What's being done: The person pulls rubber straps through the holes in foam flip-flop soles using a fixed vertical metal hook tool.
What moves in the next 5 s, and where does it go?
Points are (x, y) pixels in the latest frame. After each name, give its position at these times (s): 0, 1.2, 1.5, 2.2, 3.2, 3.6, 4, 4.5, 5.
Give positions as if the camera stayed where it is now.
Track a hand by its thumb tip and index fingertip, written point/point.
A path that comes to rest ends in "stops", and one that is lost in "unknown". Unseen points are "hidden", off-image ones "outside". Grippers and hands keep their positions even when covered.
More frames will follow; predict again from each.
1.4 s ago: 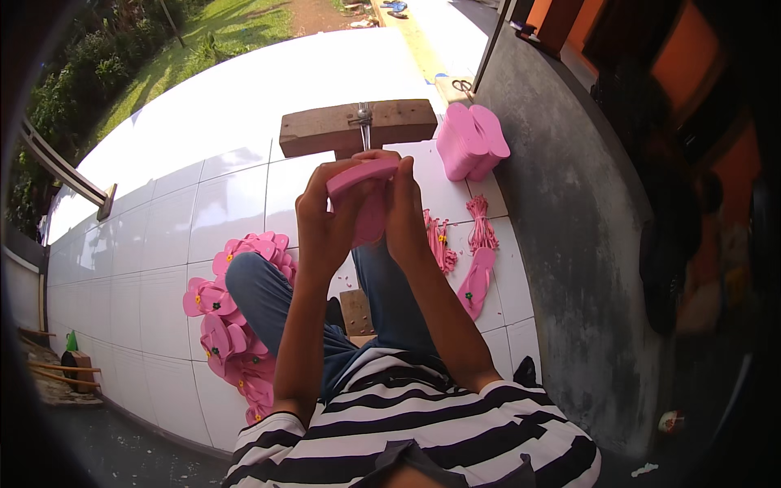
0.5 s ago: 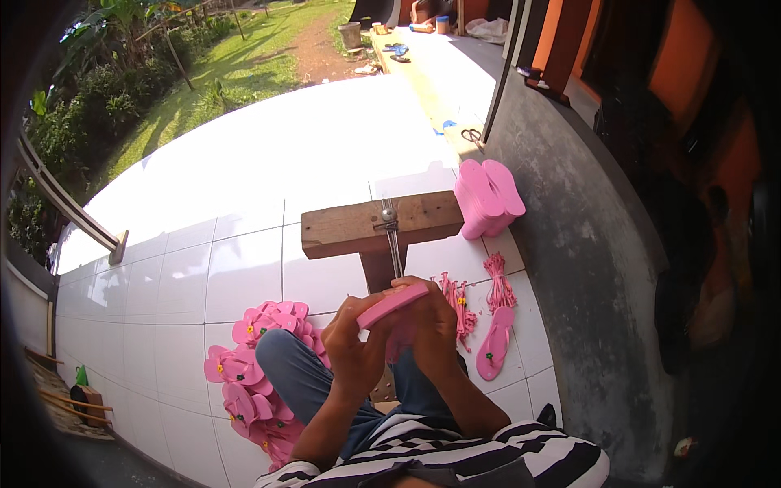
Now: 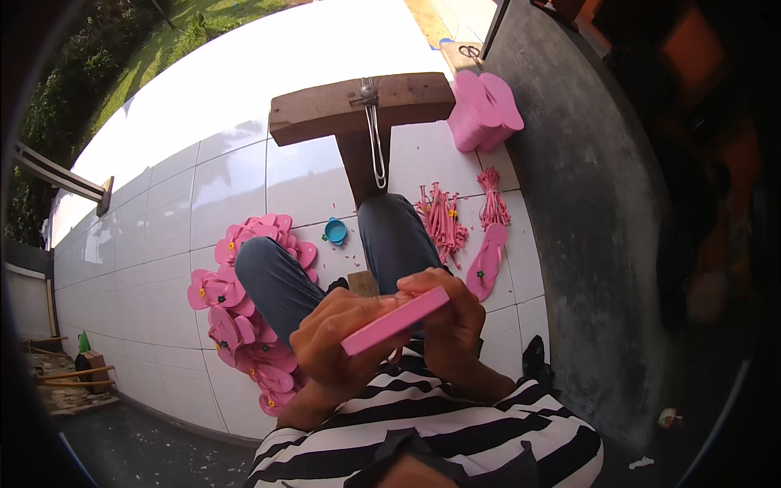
pink flip-flop with yellow flower: (394, 323) (402, 285) (410, 276) (412, 245) (368, 237) (349, 250) (319, 250) (222, 267) (208, 286)
pink flip-flop with green flower: (486, 262) (486, 262) (486, 262) (485, 259) (406, 284) (351, 259) (293, 252) (248, 257) (227, 286)
left hand: (408, 324)/(384, 301) (382, 285)/(386, 275) (351, 265)/(362, 247) (401, 301)/(405, 280) (350, 281)/(373, 274) (344, 304)/(351, 291) (342, 304)/(344, 294) (238, 284)/(246, 277) (292, 279)/(297, 271)
right hand: (419, 307)/(407, 277) (406, 273)/(404, 260) (410, 263)/(409, 249) (455, 286)/(485, 278) (417, 343)/(438, 284) (375, 322)/(395, 255) (350, 315)/(361, 249) (359, 293)/(357, 268) (383, 268)/(377, 261)

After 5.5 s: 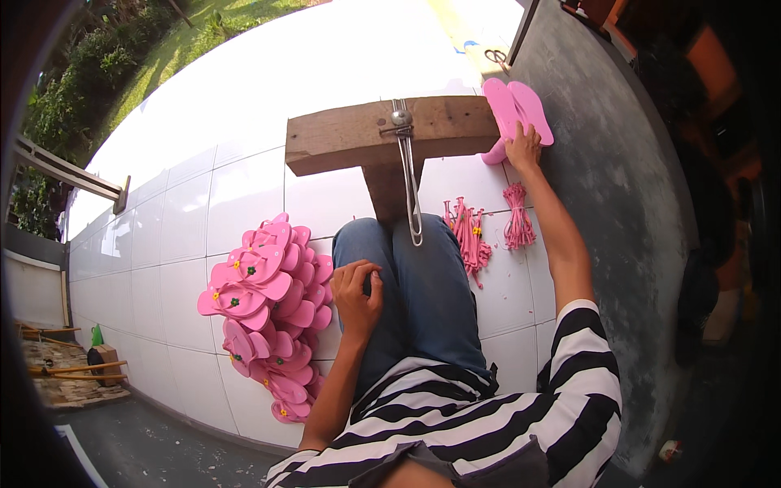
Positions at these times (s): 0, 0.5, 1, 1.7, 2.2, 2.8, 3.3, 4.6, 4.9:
pink foam sole: (503, 111) (497, 112) (509, 191) (410, 273) (409, 247) (406, 218) (389, 161) (404, 164) (352, 155)
pink foam sole: (532, 112) (532, 112) (532, 112) (532, 112) (532, 112) (532, 112) (532, 112) (552, 206) (516, 248)
left hand: (375, 274)/(377, 270) (370, 274)/(371, 270) (379, 271)/(384, 265) (414, 296)/(395, 285) (410, 267)/(385, 248) (411, 212)/(382, 179) (367, 136)/(328, 100) (393, 103)/(378, 110) (416, 278)/(370, 220)
right hand: (507, 140)/(518, 122) (494, 139)/(517, 128) (512, 243)/(495, 223) (433, 285)/(437, 269) (437, 254)/(448, 234) (436, 230)/(457, 194) (462, 165)/(472, 161) (538, 250)/(530, 223) (465, 304)/(494, 253)

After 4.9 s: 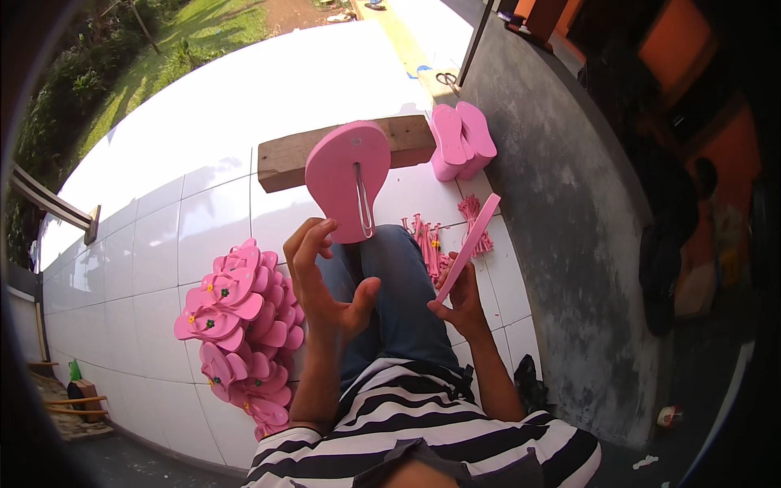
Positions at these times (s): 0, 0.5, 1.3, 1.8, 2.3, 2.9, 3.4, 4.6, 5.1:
pink foam sole: (469, 248) (378, 254) (354, 147) (361, 170) (359, 184) (358, 185) (363, 180) stops
pink strap with green flower: hidden hidden hidden hidden hidden hidden hidden (470, 281) (442, 250)
pink strap with yellow flower: hidden hidden hidden hidden hidden hidden hidden (480, 267) (447, 257)
left hand: (375, 268)/(333, 223) (355, 285)/(352, 271) (359, 229)/(338, 209) (347, 203)/(311, 194) (363, 222)/(326, 206) (348, 235)/(337, 224) (320, 267)/(319, 258) (382, 283)/(381, 266) (435, 237)/(444, 242)
right hand: (428, 305)/(450, 256) (399, 283)/(420, 253) (383, 241)/(405, 193) (375, 202)/(426, 173) (392, 184)/(406, 172) (399, 237)/(397, 221) (431, 283)/(435, 279) (484, 269)/(485, 268) (454, 258)/(459, 237)

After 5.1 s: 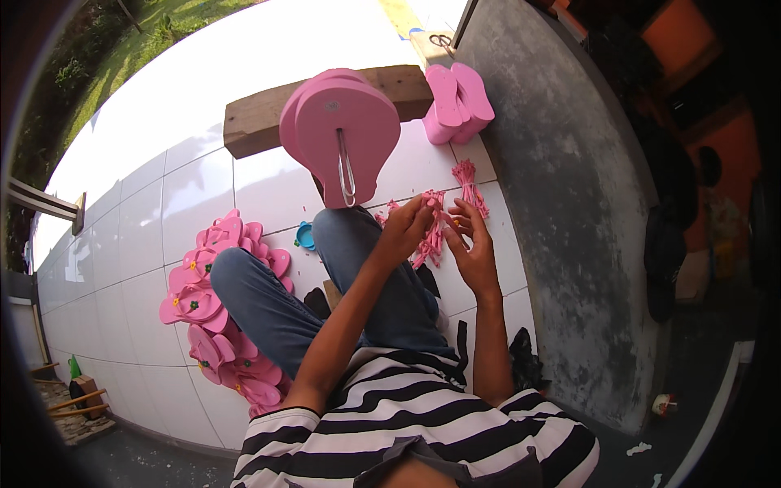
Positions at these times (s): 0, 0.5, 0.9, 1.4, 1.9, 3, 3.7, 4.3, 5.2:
pink foam sole: (347, 137) (347, 137) (347, 137) (347, 137) (347, 137) (348, 139) (348, 141) (344, 139) (353, 178)
pink strap with green flower: (437, 217) (418, 224) (409, 248) (379, 354) (306, 291) (394, 212) (462, 213) (480, 198) (413, 389)
pink strap with yellow flower: (442, 224) (427, 235) (431, 245) (399, 355) (355, 354) (378, 340) stops
left hand: (429, 202)/(438, 209) (393, 189)/(410, 203) (402, 204)/(410, 224) (378, 355)/(357, 354) (256, 271)/(293, 267) (312, 129)/(310, 85) (322, 135)/(313, 98) (346, 120)/(326, 93) (311, 174)/(325, 150)
right hand: (450, 226)/(455, 203) (441, 223)/(417, 217) (425, 230)/(430, 210) (409, 355)/(423, 354) (368, 356)/(360, 333) (373, 216)/(375, 202) (379, 209)/(371, 192) (373, 199)/(374, 195) (339, 176)/(344, 155)

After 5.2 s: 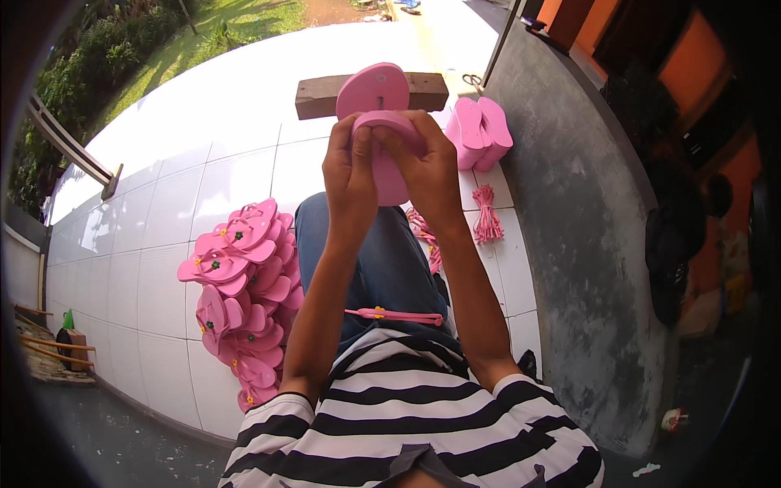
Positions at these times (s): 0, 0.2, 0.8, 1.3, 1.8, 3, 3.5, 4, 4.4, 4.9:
pink foam sole: (389, 149) (394, 291) (389, 217) (384, 210) (401, 194) (396, 111) (397, 118) stops
pink strap with green flower: (418, 299) (397, 337) (384, 290) (376, 261) hidden (394, 201) (400, 222) (393, 231) (388, 186) (400, 184)
left hand: (363, 127)/(374, 119) (367, 252)/(371, 235) (385, 218)/(380, 196) (357, 226)/(323, 211) (385, 207)/(378, 177) (374, 116)/(360, 124) (388, 253)/(384, 245) (389, 253)/(391, 256) (341, 221)/(334, 213) (395, 206)/(398, 204)
right hand: (382, 133)/(387, 124) (376, 268)/(394, 239) (388, 235)/(399, 224) (410, 226)/(379, 223) (399, 210)/(405, 182) (395, 127)/(444, 108) (396, 256)/(392, 250) (395, 275)/(390, 272) (440, 231)/(439, 218) (404, 201)/(402, 186)

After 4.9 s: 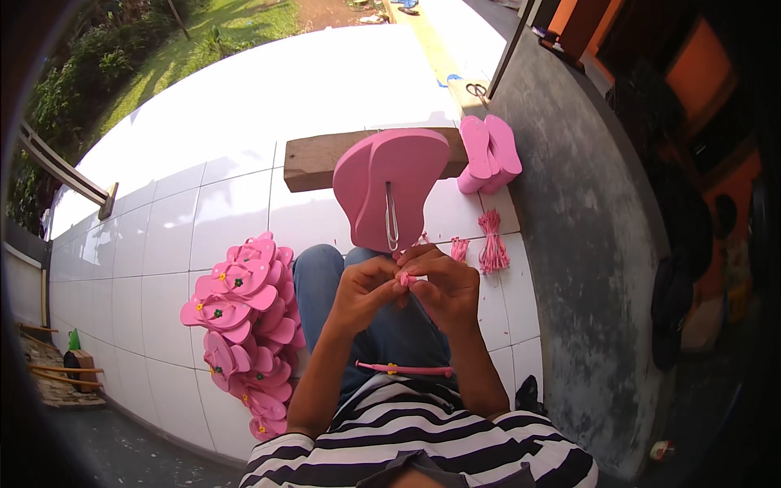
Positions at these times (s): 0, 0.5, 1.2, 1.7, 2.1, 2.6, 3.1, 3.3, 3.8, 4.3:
pink foam sole: (402, 185) (404, 180) (402, 184) (405, 178) (407, 200) (411, 234) (424, 296) (424, 330) (390, 322) (388, 291)
pink strap with green flower: (406, 273) (401, 280) (393, 248) (392, 233) (415, 273) (424, 355) (407, 398) (416, 387) (362, 337) (386, 336)
left hand: (401, 283)/(404, 277) (364, 163)/(364, 140) (382, 176)/(376, 153) (389, 179)/(377, 156) (377, 210)/(379, 184) (391, 212)/(407, 207) (404, 262)/(422, 252) (413, 308)/(425, 300) (379, 284)/(377, 265) (400, 307)/(383, 273)
right hand: (411, 285)/(409, 269) (400, 253)/(411, 242) (393, 250)/(399, 245) (397, 232)/(400, 222) (436, 215)/(449, 192) (411, 243)/(410, 183) (400, 295)/(397, 259) (408, 320)/(419, 279) (383, 328)/(391, 321) (410, 289)/(410, 266)

